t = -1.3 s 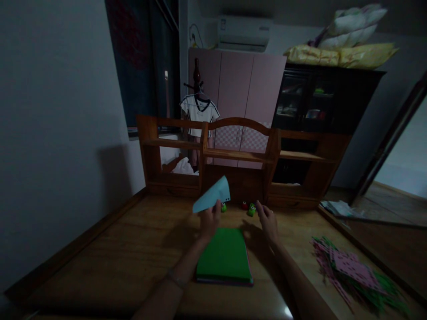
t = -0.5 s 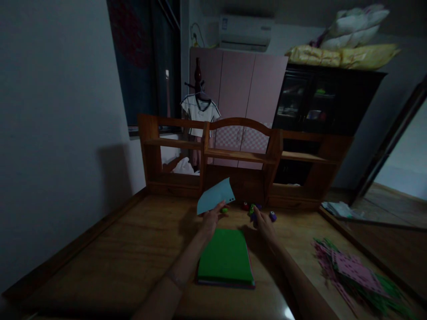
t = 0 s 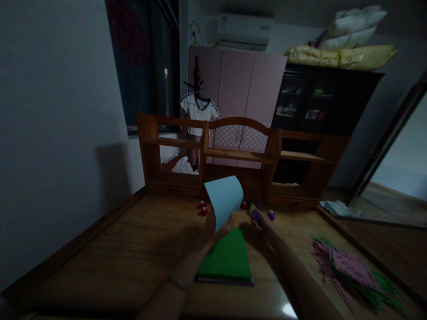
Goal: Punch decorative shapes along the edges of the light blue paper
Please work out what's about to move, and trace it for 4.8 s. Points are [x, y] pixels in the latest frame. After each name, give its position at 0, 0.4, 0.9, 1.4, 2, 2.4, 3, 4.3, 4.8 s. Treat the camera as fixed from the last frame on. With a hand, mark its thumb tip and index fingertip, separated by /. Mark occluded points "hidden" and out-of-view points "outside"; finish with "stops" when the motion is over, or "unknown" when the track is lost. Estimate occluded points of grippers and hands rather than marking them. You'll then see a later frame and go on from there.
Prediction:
light blue paper sheet: [224, 199] [231, 202] [240, 207] [242, 207] [233, 200] [232, 200] [215, 192] [229, 199] [229, 199]
right hand: [255, 208]/[251, 218] [247, 215]/[251, 215] [249, 215]/[251, 215] [251, 215]/[255, 215] [252, 211]/[249, 211] [260, 209]/[258, 206] [250, 211]/[255, 208] [246, 224]/[245, 215] [247, 224]/[245, 217]

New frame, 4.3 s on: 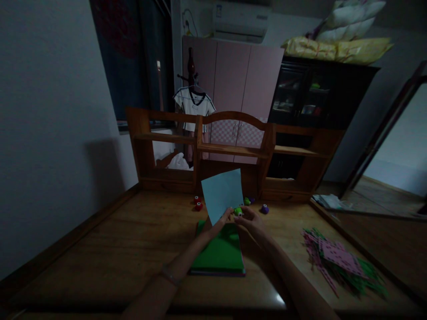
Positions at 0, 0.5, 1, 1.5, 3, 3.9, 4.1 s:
light blue paper sheet: [222, 194] [223, 194] [224, 195] [224, 195] [231, 195] stops
left hand: [232, 209]/[230, 207] [231, 209]/[230, 209] [232, 210]/[230, 207] [232, 210]/[231, 209] [232, 210]/[233, 214] [231, 211]/[232, 218] [232, 212]/[232, 214]

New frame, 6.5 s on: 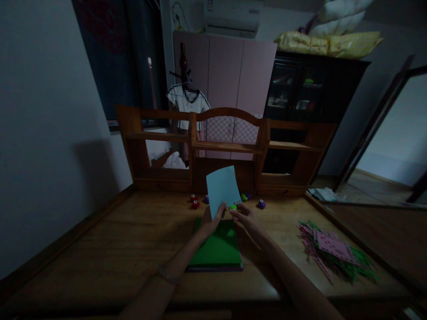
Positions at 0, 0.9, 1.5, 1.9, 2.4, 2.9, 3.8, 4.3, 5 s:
green craft punch: [233, 207] [234, 208] [234, 207] [235, 208] [236, 209] [237, 210] [234, 211] [238, 214] [242, 212]

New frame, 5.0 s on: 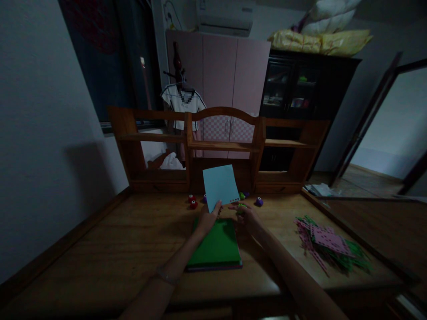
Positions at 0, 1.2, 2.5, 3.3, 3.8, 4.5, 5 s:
light blue paper sheet: [221, 187] [223, 186] [193, 185] [194, 184] [196, 184] [194, 185] [202, 183]
green craft punch: [240, 211] [249, 207] [236, 210] [235, 213] [235, 214] [235, 214] hidden
red craft punch: hidden hidden [233, 195] [233, 195] [233, 195] [234, 187] [225, 200]
left hand: [219, 203]/[220, 208] [222, 203]/[223, 210] [203, 196]/[206, 202] [204, 196]/[207, 202] [203, 196]/[207, 202] [203, 195]/[207, 200] [211, 197]/[213, 201]
right hand: [237, 208]/[235, 205] [242, 202]/[241, 202] [234, 214]/[235, 208] [238, 209]/[236, 206] [239, 196]/[239, 193] [235, 187]/[236, 185] [227, 198]/[228, 199]

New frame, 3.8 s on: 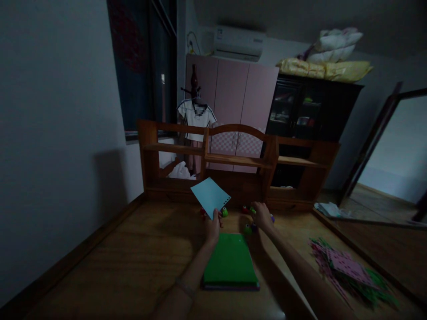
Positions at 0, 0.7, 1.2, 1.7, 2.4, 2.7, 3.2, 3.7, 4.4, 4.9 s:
light blue paper sheet: [211, 196] [208, 197] [217, 196] [222, 195] [224, 196] [227, 197] [230, 198] stops
red craft punch: [245, 210] [249, 202] [240, 215] stops
left hand: [217, 209]/[220, 215] [218, 208]/[220, 214] [225, 211]/[226, 214] [227, 213]/[227, 217] [228, 213]/[228, 216] [230, 214]/[229, 215] [230, 215]/[230, 216] stops
right hand: [251, 212]/[250, 208] [250, 203]/[250, 200] [242, 213]/[242, 215] [238, 219]/[239, 212] [238, 220]/[239, 212] [237, 221]/[238, 214] [238, 219]/[238, 217] stops

